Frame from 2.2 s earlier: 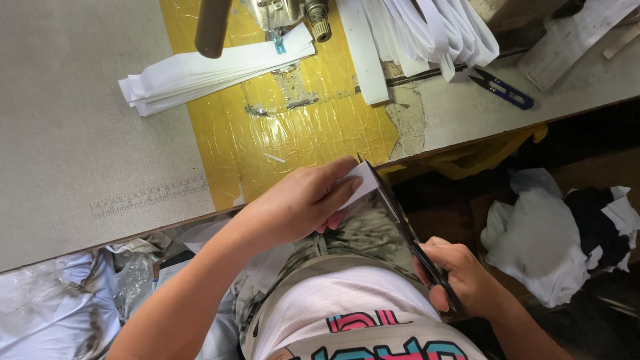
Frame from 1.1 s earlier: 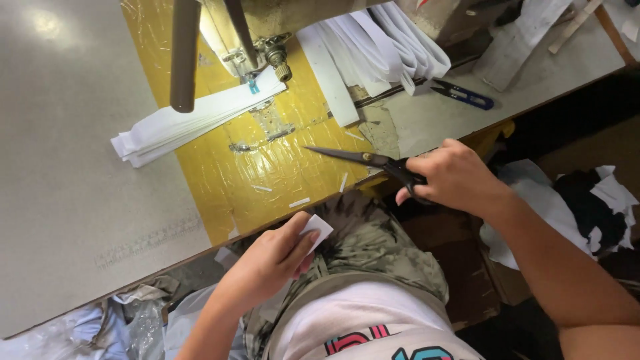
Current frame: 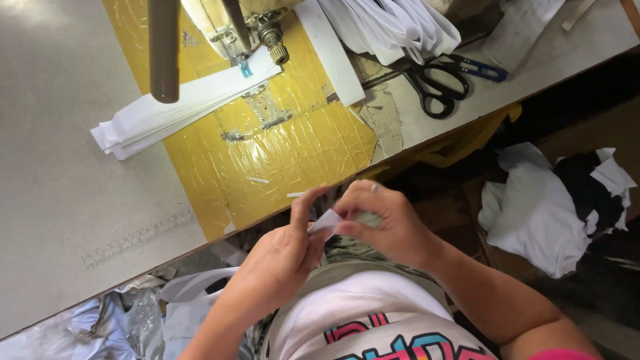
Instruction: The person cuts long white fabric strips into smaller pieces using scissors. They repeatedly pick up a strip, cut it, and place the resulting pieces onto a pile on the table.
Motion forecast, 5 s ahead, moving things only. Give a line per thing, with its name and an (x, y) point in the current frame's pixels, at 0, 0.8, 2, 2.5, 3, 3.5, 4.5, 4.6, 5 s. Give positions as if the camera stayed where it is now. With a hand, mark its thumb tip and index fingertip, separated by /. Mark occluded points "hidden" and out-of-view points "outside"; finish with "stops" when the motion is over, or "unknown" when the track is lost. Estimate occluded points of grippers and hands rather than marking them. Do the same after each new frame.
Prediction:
large black scissors: (415, 76) (415, 76) hidden hidden hidden hidden (422, 94) (431, 109) (413, 229)
long white fabric strip: (324, 224) (306, 154) (274, 159) (277, 163) (283, 163) (283, 162) (277, 163) stops
left hand: (324, 238)/(322, 195) (236, 179)/(219, 199) (223, 178)/(226, 184) (224, 182)/(235, 185) (223, 192)/(238, 184) (250, 173)/(237, 178) (230, 184)/(235, 184) (235, 185)/(236, 185) (246, 176)/(227, 186)
right hand: (341, 222)/(336, 209) (394, 117)/(403, 113) (393, 115)/(407, 111) (396, 116)/(408, 112) (396, 115)/(407, 111) (397, 117)/(409, 111) (462, 133)/(473, 114) (459, 159)/(473, 139) (439, 273)/(422, 262)

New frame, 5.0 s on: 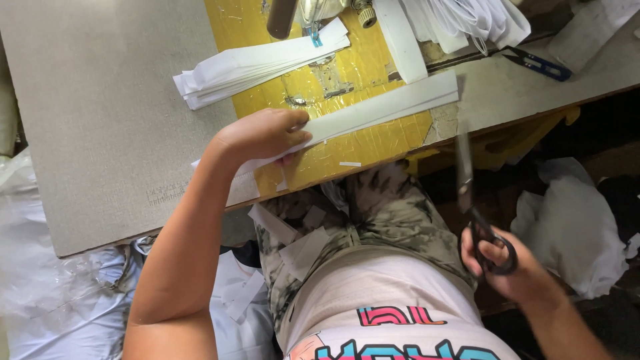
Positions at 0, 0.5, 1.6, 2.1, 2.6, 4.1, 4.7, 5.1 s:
large black scissors: (467, 200) (376, 210) (386, 197) (520, 119) (504, 58) stops
long white fabric strip: (335, 124) (345, 116) (240, 188) (313, 190) (357, 222) (385, 131) (380, 130) (391, 125)
left hand: (306, 135)/(289, 142) (309, 140)/(313, 147) (264, 146)/(267, 157) (310, 156)/(318, 123) (344, 152)/(355, 114) (326, 161)/(321, 163) (322, 161)/(325, 158) (312, 162)/(325, 162)
right hand: (483, 252)/(462, 245) (413, 269)/(390, 254) (406, 235)/(413, 225) (499, 161)/(537, 174) (406, 231)/(389, 170) (449, 103)/(464, 90) (457, 99)/(457, 91) (488, 157)/(508, 133)

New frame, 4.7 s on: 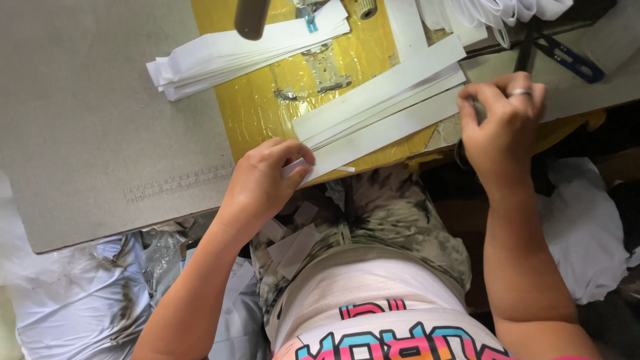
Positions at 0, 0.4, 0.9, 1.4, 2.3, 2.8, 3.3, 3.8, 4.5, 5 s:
large black scissors: (524, 58) (524, 58) (504, 187) (535, 200) (370, 262) (341, 234) (341, 227) (509, 167) (516, 97) (516, 97)
long white fabric strip: (375, 137) (387, 134) (386, 139) (389, 137) (388, 135) (382, 137) (381, 133) (417, 110) (418, 135) (368, 99)
pile of short white fabric pieces: (380, 95) (380, 95) (380, 95) (380, 95) (380, 95) (380, 95) (380, 95) (380, 95) (380, 95) (356, 105)
left hand: (308, 170)/(312, 167) (297, 171)/(312, 170) (297, 171)/(312, 170) (297, 171)/(312, 170) (296, 166)/(317, 166) (291, 175)/(297, 137) (280, 177)/(281, 135) (370, 143)/(357, 122) (355, 145)/(367, 130) (340, 124)/(324, 97)
right hand: (466, 103)/(467, 95) (494, 169)/(520, 145) (532, 220)/(482, 185) (575, 249)/(518, 195) (423, 303)/(376, 293) (354, 283)/(347, 264) (354, 274)/(350, 258) (491, 224)/(493, 196) (443, 143)/(452, 102) (395, 98)/(388, 71)

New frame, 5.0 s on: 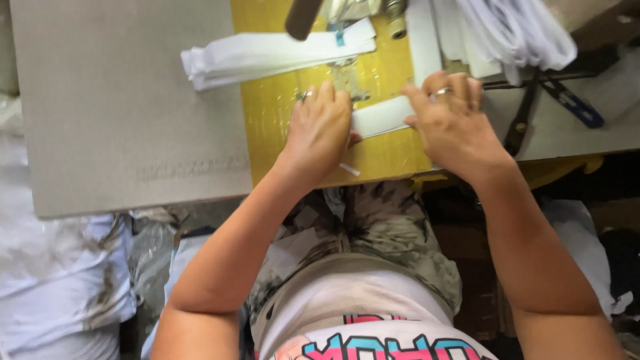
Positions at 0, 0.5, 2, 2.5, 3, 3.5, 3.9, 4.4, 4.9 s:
long white fabric strip: (423, 38) (423, 38) (423, 38) (423, 38) (429, 32) (423, 73) (445, 102) (313, 209) (388, 248)
pile of short white fabric pieces: (370, 121) (343, 115) (343, 115) (343, 115) (318, 120) (283, 107) stops
white fabric scraps: (292, 248) (292, 248) (330, 206) (480, 218) hidden hidden hidden hidden hidden
left hand: (352, 137)/(341, 110) (259, 213)/(251, 212) (349, 215)/(345, 204) (430, 229)/(431, 216) (342, 136)/(355, 119) (461, 156)/(477, 112) (566, 179)/(580, 164) (145, 177)/(235, 203) unknown
right hand: (409, 119)/(405, 93) (299, 259)/(280, 230) (352, 228)/(352, 207) (470, 252)/(485, 215) (441, 97)/(429, 79) (500, 159)/(504, 144) (595, 175)/(626, 155) (447, 224)/(438, 212) (520, 195)/(517, 211)

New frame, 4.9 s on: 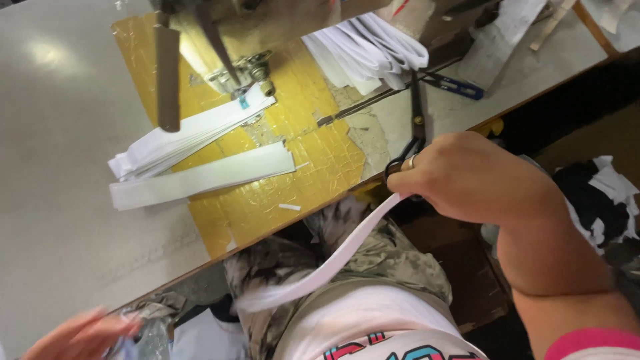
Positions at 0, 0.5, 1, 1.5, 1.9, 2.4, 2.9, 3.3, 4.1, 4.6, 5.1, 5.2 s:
large black scissors: (418, 125) (418, 125) (418, 125) (418, 125) (410, 134) (403, 256) (400, 248) (403, 251) (348, 177) (260, 185) (287, 162) (312, 164)
long white fabric strip: (330, 265) (334, 186) (333, 199) (334, 208) (337, 205) (343, 201) (349, 206) (354, 208) (310, 234) (194, 255) (259, 224) (280, 219)
pile of short white fabric pieces: (203, 177) (203, 177) (203, 177) (203, 177) (203, 177) (203, 177) (203, 177) (203, 177) (203, 177) (203, 177) (213, 180) (217, 178)
right hand: (419, 179)/(420, 194) (362, 163)/(346, 128) (344, 191)/(332, 179) (377, 171)/(377, 157) (417, 190)/(429, 164) (450, 300)/(425, 302) (433, 297)/(430, 290) (421, 298)/(433, 296) (320, 227)/(334, 222) (285, 186)/(293, 194) (306, 181)/(313, 177) (307, 193)/(314, 185)

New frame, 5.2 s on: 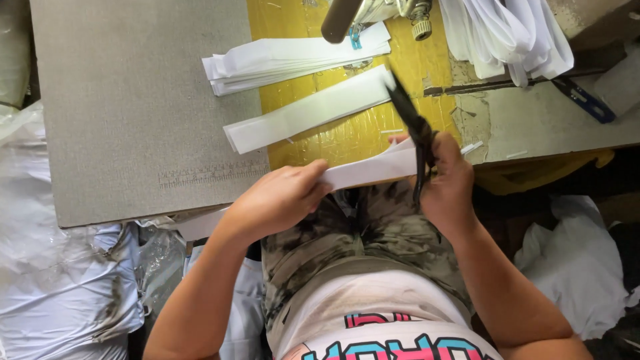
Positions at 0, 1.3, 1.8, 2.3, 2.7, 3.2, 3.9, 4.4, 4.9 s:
large black scissors: (417, 128) (503, 84) (505, 88) (505, 88) (505, 88) (505, 88) (505, 88) (500, 107) (421, 253)
long white fabric strip: (345, 176) (284, 192) (331, 193) (345, 170) (314, 159) (290, 159) (293, 157) (312, 171) (372, 134)
left hand: (322, 188)/(317, 191) (257, 228)/(251, 241) (299, 221)/(285, 230) (312, 190)/(319, 182) (269, 183)/(263, 184) (243, 176)/(230, 177) (242, 171)/(232, 172) (251, 186)/(247, 190) (293, 184)/(287, 190)
right hand: (398, 157)/(411, 151) (530, 127)/(533, 94) (467, 172)/(450, 159) (413, 142)/(397, 124) (404, 118)/(417, 96) (393, 116)/(407, 87) (404, 113)/(418, 90) (529, 166)/(535, 138) (464, 305)/(437, 295)

